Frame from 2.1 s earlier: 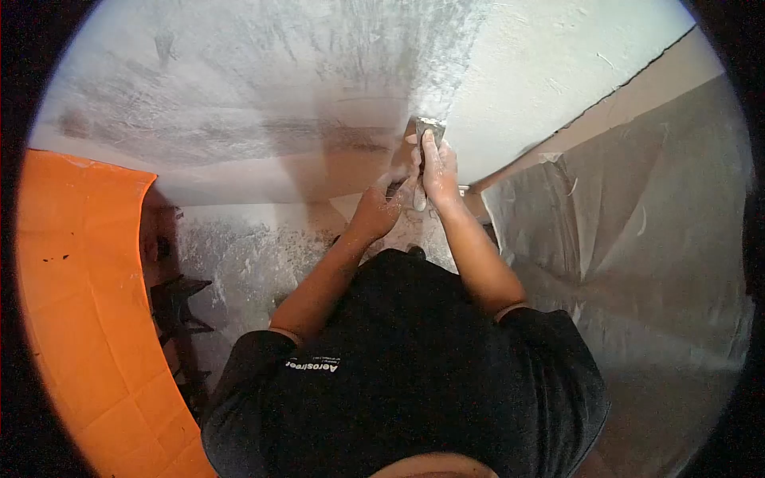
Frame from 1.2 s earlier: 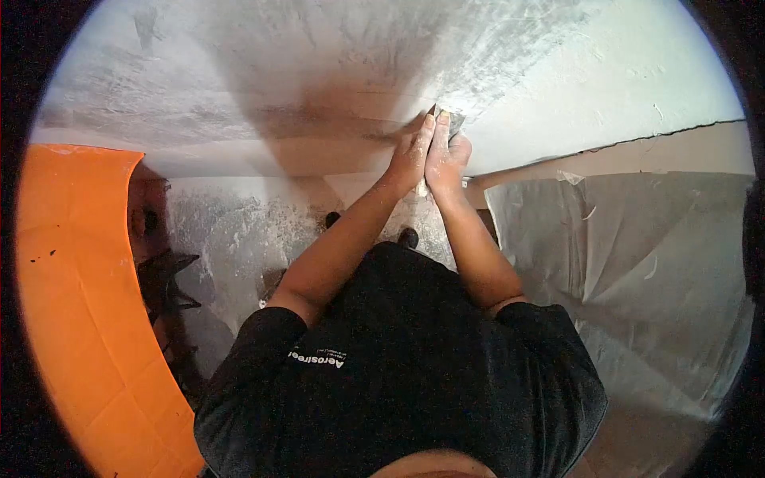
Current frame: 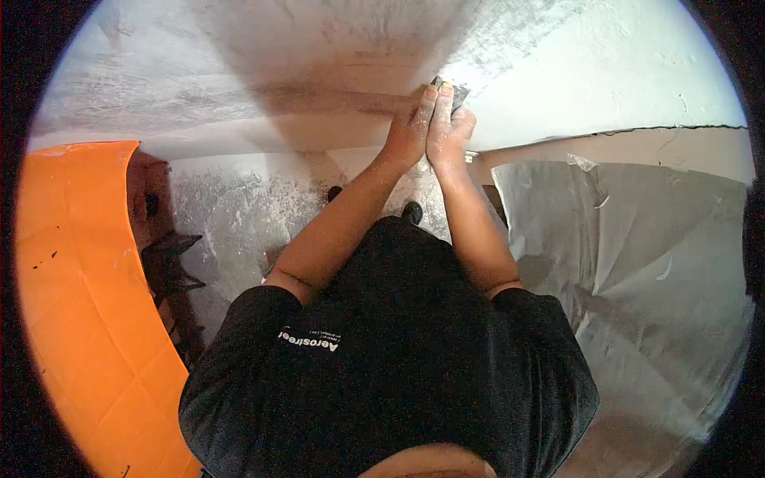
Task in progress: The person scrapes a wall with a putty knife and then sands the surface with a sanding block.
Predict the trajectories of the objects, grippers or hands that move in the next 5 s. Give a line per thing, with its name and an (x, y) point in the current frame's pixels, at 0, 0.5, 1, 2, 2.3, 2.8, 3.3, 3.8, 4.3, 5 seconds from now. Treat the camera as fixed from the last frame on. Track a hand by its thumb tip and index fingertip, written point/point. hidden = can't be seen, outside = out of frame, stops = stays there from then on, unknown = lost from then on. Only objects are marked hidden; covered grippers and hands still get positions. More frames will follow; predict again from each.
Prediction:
left hand: (433, 90)/(434, 92) (434, 91)/(443, 97) (435, 87)/(448, 93) (434, 89)/(446, 92) (434, 88)/(448, 95) (429, 83)/(445, 95) (433, 85)/(450, 101) (436, 88)/(448, 93) (431, 88)/(443, 95) (453, 103)/(445, 92)

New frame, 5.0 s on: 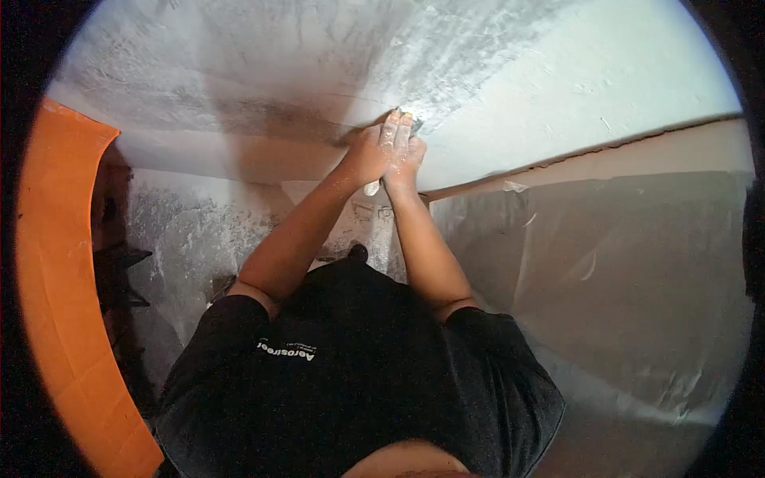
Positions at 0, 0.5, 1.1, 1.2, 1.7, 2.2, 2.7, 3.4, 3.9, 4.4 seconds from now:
metal putty knife with white handle: (404, 130) (391, 164) (406, 149) (401, 143) (383, 127) (384, 122) (384, 122) (388, 122) (386, 127) (383, 128)
left hand: (410, 129)/(405, 124) (370, 147)/(381, 162) (397, 153)/(401, 160) (395, 143)/(401, 150) (381, 131)/(387, 123) (376, 115)/(388, 132) (380, 115)/(388, 132) (385, 114)/(391, 131) (382, 120)/(391, 135) (378, 121)/(386, 137)
right hand: (403, 121)/(388, 142) (382, 167)/(378, 176) (414, 145)/(399, 145) (406, 142)/(391, 143) (388, 127)/(378, 129) (388, 121)/(376, 124) (387, 120)/(375, 123) (393, 120)/(379, 125) (394, 127)/(381, 131) (387, 129)/(376, 130)

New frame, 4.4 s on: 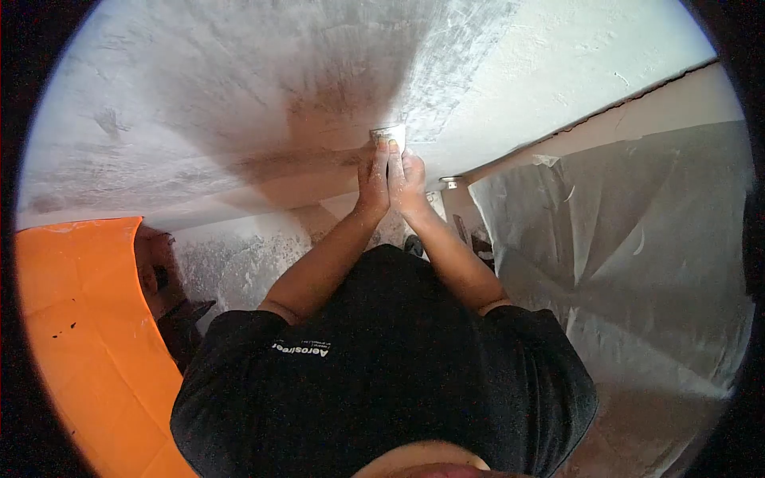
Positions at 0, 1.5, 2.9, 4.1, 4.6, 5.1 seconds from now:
left hand: (381, 142)/(396, 153) (383, 135)/(399, 149) (389, 127)/(404, 146) (387, 131)/(404, 151) stops
right hand: (392, 147)/(383, 150) (394, 143)/(384, 147) (403, 135)/(391, 143) (399, 138)/(388, 150) (399, 133)/(386, 144) (401, 139)/(389, 156)

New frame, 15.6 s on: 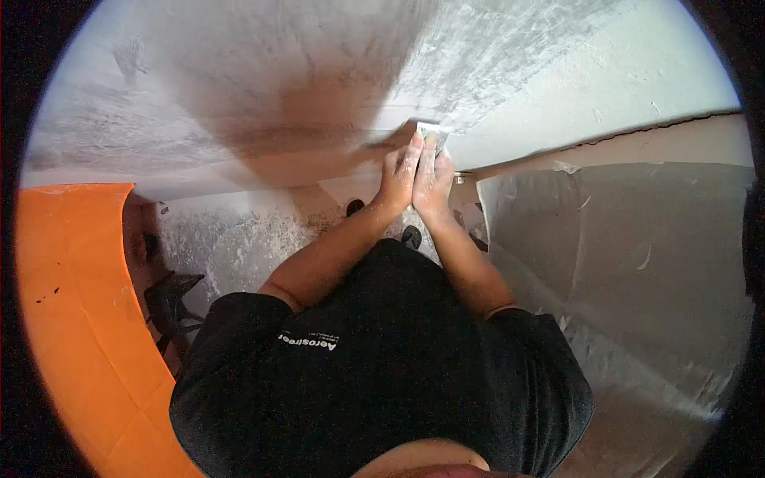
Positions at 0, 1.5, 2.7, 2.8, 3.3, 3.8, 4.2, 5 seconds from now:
metal putty knife with white handle: (429, 143) (427, 132) (432, 131) (435, 131) (430, 140) (434, 126) stops
left hand: (418, 137)/(432, 152) (416, 123)/(431, 140) (421, 121)/(435, 135) (422, 128)/(434, 142) (420, 132)/(432, 141) (423, 119)/(437, 138) (425, 127)/(434, 138) (424, 116)/(436, 133)
right hand: (429, 139)/(417, 139) (430, 127)/(416, 133) (432, 125)/(418, 133) (435, 130)/(420, 137) (433, 134)/(417, 136) (436, 125)/(421, 135) (431, 130)/(418, 139) (437, 119)/(420, 134)

